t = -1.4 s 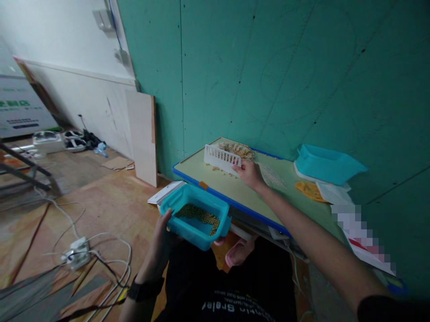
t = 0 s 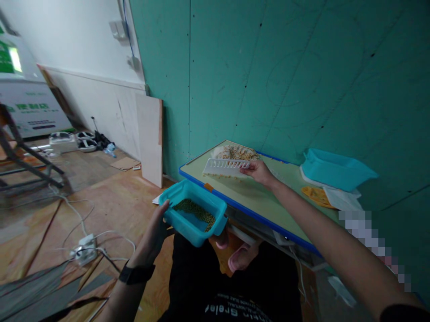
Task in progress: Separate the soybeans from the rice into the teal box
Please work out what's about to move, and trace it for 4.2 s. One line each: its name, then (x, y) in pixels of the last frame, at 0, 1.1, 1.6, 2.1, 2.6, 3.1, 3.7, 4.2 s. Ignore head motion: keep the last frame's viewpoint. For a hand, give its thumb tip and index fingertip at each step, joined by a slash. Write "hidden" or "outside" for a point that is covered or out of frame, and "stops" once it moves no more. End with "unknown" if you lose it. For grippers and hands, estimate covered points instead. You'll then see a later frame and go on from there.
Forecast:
teal plastic box with soybeans: (193, 212) (197, 211) (200, 211) (205, 213) (205, 213) (208, 217) (215, 219) (217, 221)
white slotted plastic divider: (226, 167) (220, 173) (229, 169) (237, 165) (229, 169) (246, 167) (246, 179) (246, 179)
left hand: (169, 202)/(175, 199) (173, 197)/(179, 198) (176, 196)/(180, 195) (184, 197)/(187, 196) (184, 196)/(187, 196) (187, 199)/(191, 197) (193, 202)/(193, 195) (195, 203)/(196, 198)
right hand: (233, 170)/(238, 168) (231, 181)/(229, 180) unknown

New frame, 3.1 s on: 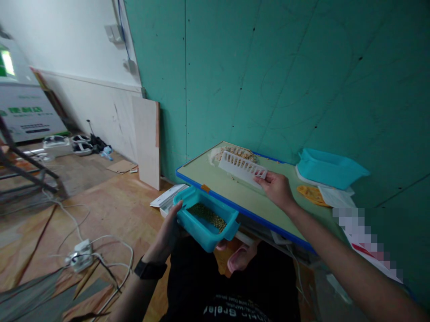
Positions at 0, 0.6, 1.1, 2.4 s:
teal plastic box with soybeans: (206, 218) (213, 220) (214, 222) (203, 223)
white slotted plastic divider: (243, 168) (243, 180) (242, 180) (240, 165)
left hand: (184, 201)/(188, 199) (189, 204)/(190, 197) (192, 205)/(193, 199) (181, 210)/(187, 207)
right hand: (253, 179)/(250, 176) (255, 189)/(252, 190) (255, 189)/(251, 188) (250, 171)/(249, 169)

